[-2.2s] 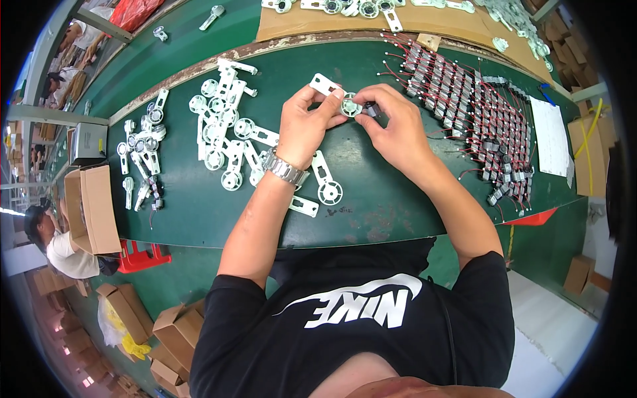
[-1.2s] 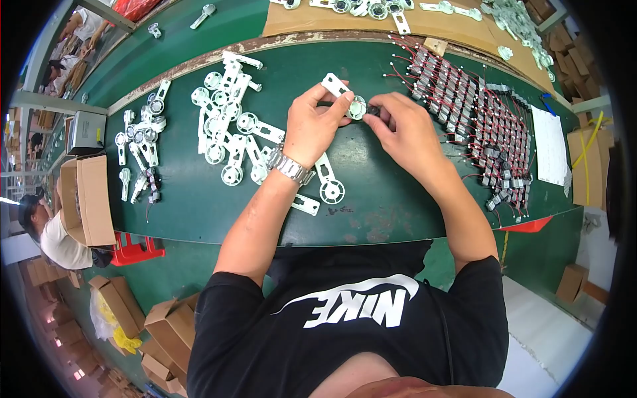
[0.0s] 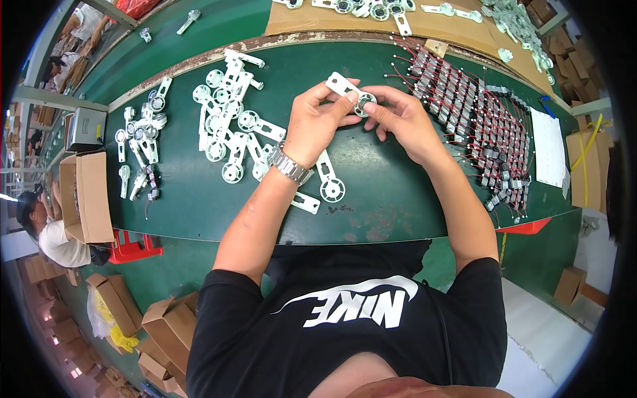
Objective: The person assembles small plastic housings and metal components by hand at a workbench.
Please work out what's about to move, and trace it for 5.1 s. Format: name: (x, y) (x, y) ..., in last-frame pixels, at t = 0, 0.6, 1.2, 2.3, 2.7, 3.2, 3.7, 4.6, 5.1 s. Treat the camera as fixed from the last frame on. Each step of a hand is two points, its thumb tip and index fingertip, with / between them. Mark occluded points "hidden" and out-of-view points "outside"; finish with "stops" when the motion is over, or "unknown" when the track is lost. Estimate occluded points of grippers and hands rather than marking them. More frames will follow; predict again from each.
white plastic housing with ring end: (352, 96) (359, 94) (355, 91) (386, 31) hidden hidden hidden hidden hidden
small metal motor with wires: (366, 104) (373, 103) (370, 98) (392, 44) hidden hidden hidden hidden hidden
white plastic housing with ring end: (261, 126) (261, 126) (261, 126) (277, 134) (302, 96) (329, 101) (337, 99) (351, 94) (348, 94)
small metal motor with wires: hidden hidden hidden hidden (424, 93) (410, 101) (383, 106) (389, 117) hidden
left hand: (354, 95)/(356, 81) (359, 99)/(363, 91) (357, 95)/(361, 87) (262, 129)/(269, 114) (300, 91)/(288, 95) (328, 87)/(328, 86) (326, 86)/(328, 87) (329, 85)/(341, 91) (327, 83)/(335, 91)
right hand: (364, 110)/(358, 93) (364, 102)/(361, 91) (366, 103)/(362, 83) (399, 32)/(391, 41) (418, 98)/(421, 87) (398, 104)/(404, 100) (372, 96)/(374, 95) (375, 107)/(379, 109) (373, 108)/(377, 107)

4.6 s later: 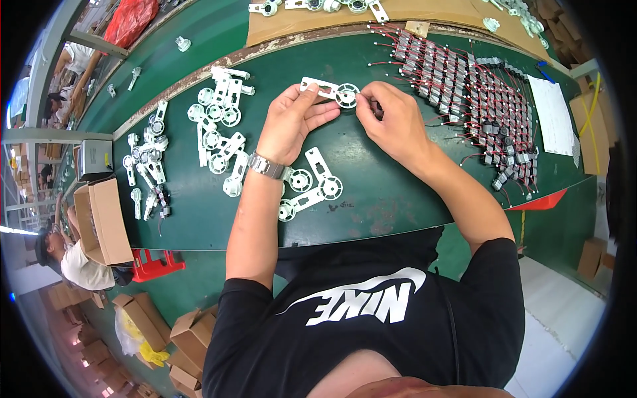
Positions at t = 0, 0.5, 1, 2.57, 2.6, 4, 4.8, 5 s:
white plastic housing with ring end: (330, 92) (328, 91) (339, 97) stops
left hand: (311, 85)/(325, 89) (309, 83)/(320, 91) (322, 91)/(330, 95) stops

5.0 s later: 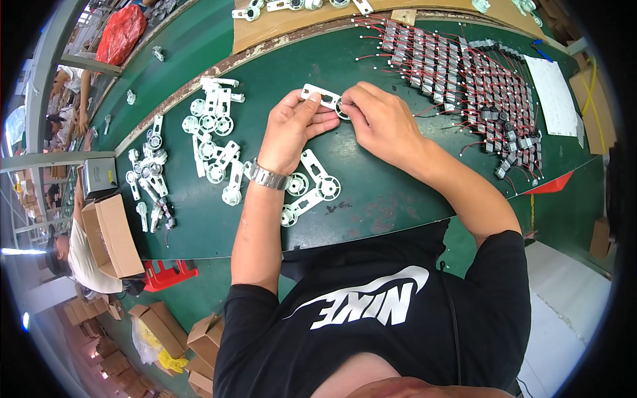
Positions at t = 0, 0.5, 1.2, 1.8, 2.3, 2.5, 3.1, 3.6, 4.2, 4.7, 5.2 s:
white plastic housing with ring end: (328, 100) (330, 99) (330, 98) (330, 96) (327, 97) (324, 97) (329, 97) (325, 94) (330, 90) (334, 91) (345, 90)
small metal motor with wires: hidden hidden (341, 123) (352, 118) (348, 101) (343, 103) (351, 102) (348, 98) (347, 90) (351, 94) (361, 88)
left hand: (314, 95)/(322, 99) (320, 96)/(327, 100) (319, 95)/(322, 97) (321, 95)/(324, 97) (319, 95)/(321, 101) (316, 93)/(319, 100) (319, 95)/(323, 101) (315, 93)/(320, 96) (321, 92)/(324, 93) (323, 91)/(326, 91) (338, 97)/(340, 97)
right hand: (348, 108)/(351, 106) (351, 112)/(349, 103) (348, 128)/(356, 102) (348, 126)/(361, 115) (352, 109)/(349, 98) (351, 112)/(347, 96) (348, 112)/(351, 95) (348, 107)/(347, 91) (350, 97)/(352, 86) (353, 94)/(340, 84) (356, 85)/(350, 78)

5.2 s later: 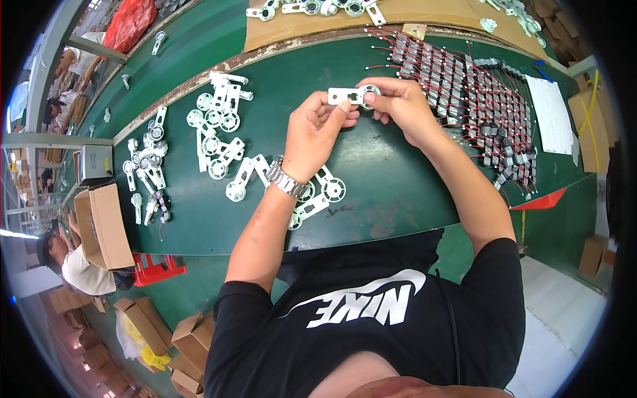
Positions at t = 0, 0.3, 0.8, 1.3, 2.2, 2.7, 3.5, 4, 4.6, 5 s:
white plastic housing with ring end: (327, 181) (327, 181) (327, 181) (333, 178) (317, 106) (325, 95) (317, 106) (327, 98) (331, 101) (331, 102)
left hand: (348, 103)/(349, 103) (337, 98)/(340, 96) (337, 96)/(339, 95) (317, 178)/(339, 165) (321, 102)/(320, 104) (322, 83)/(323, 88) (316, 97)/(319, 83) (319, 87)/(332, 99) (327, 90)/(336, 104) (328, 91)/(335, 107)
right hand: (365, 93)/(359, 86) (362, 87)/(351, 86) (358, 93)/(355, 85) (384, 44)/(378, 31) (412, 102)/(415, 92) (397, 66)/(405, 69) (346, 110)/(348, 110) (351, 108)/(357, 107) (354, 111)/(356, 108) (354, 120)/(354, 115)

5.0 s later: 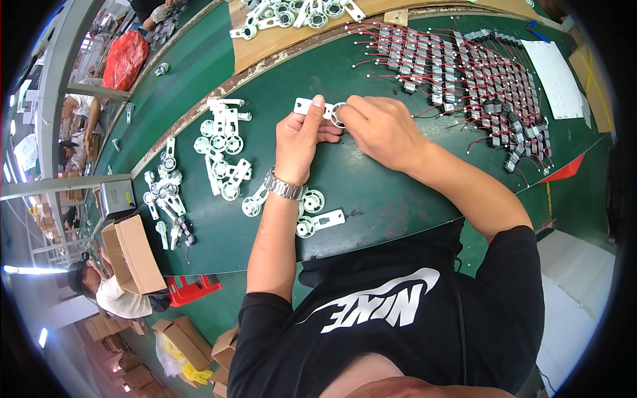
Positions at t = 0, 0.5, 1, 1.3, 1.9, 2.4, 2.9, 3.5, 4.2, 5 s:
white plastic housing with ring end: (323, 110) (324, 111) (336, 110) (339, 106) (344, 105) (335, 110) (330, 111) (330, 114) (335, 117) (331, 112)
small metal motor with wires: hidden hidden hidden hidden (372, 128) (354, 116) (352, 112) (352, 119) (358, 125) (349, 112)
left hand: (319, 99)/(331, 114) (319, 98)/(333, 114) (337, 100)/(344, 118) (340, 100)/(341, 122) (346, 102)/(345, 116) (336, 103)/(339, 102) (329, 101)/(341, 103) (331, 103)/(343, 115) (342, 108)/(346, 132) (332, 103)/(342, 106)
right hand: (350, 124)/(349, 119) (348, 122)/(345, 116) (357, 109)/(357, 105) (359, 112)/(357, 110) (363, 142)/(358, 93) (356, 124)/(348, 107) (353, 117)/(348, 104) (352, 130)/(356, 112) (355, 139)/(359, 114) (353, 121)/(350, 107)

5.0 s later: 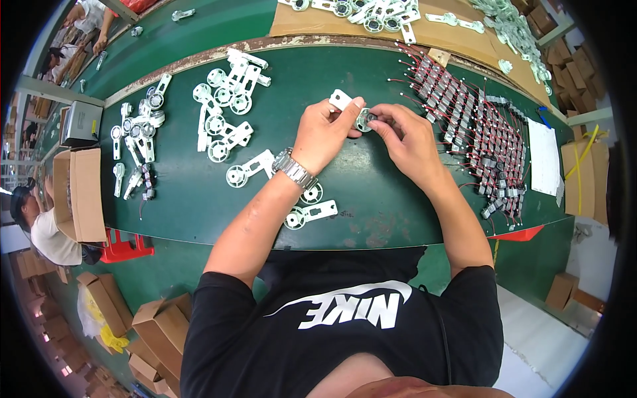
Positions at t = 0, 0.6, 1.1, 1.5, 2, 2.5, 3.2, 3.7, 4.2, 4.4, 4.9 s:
white plastic housing with ring end: (310, 214) (310, 214) (310, 214) (310, 214) (310, 214) (310, 214) (350, 132) (356, 124) hidden hidden hidden
white plastic housing with ring end: (312, 192) (312, 192) (312, 192) (312, 192) (312, 192) (312, 192) (329, 114) (335, 103) (341, 92) (352, 104) (362, 107)
white plastic housing with ring end: (249, 168) (249, 168) (249, 168) (249, 168) (249, 168) (249, 168) (252, 148) (249, 167) stops
small metal motor with wires: hidden hidden hidden hidden hidden hidden (420, 114) (407, 122) (403, 126) (405, 130) hidden
left hand: (360, 103)/(363, 110) (358, 100)/(364, 106) (367, 108)/(369, 110) (373, 116)/(375, 111) (365, 106)/(372, 100) (310, 185)/(327, 150) (322, 151)/(322, 109) (354, 134)/(352, 112) (341, 86)/(341, 76) (349, 96)/(346, 88) (363, 105)/(355, 98)
right hand: (373, 126)/(375, 114) (373, 124)/(374, 112) (375, 121)/(365, 111) (374, 121)/(368, 107) (373, 117)/(364, 103) (403, 31)/(395, 26) (409, 111)/(416, 109) (403, 85)/(400, 103) (383, 112)/(384, 111) (387, 114)/(391, 112) (381, 122)/(388, 122)

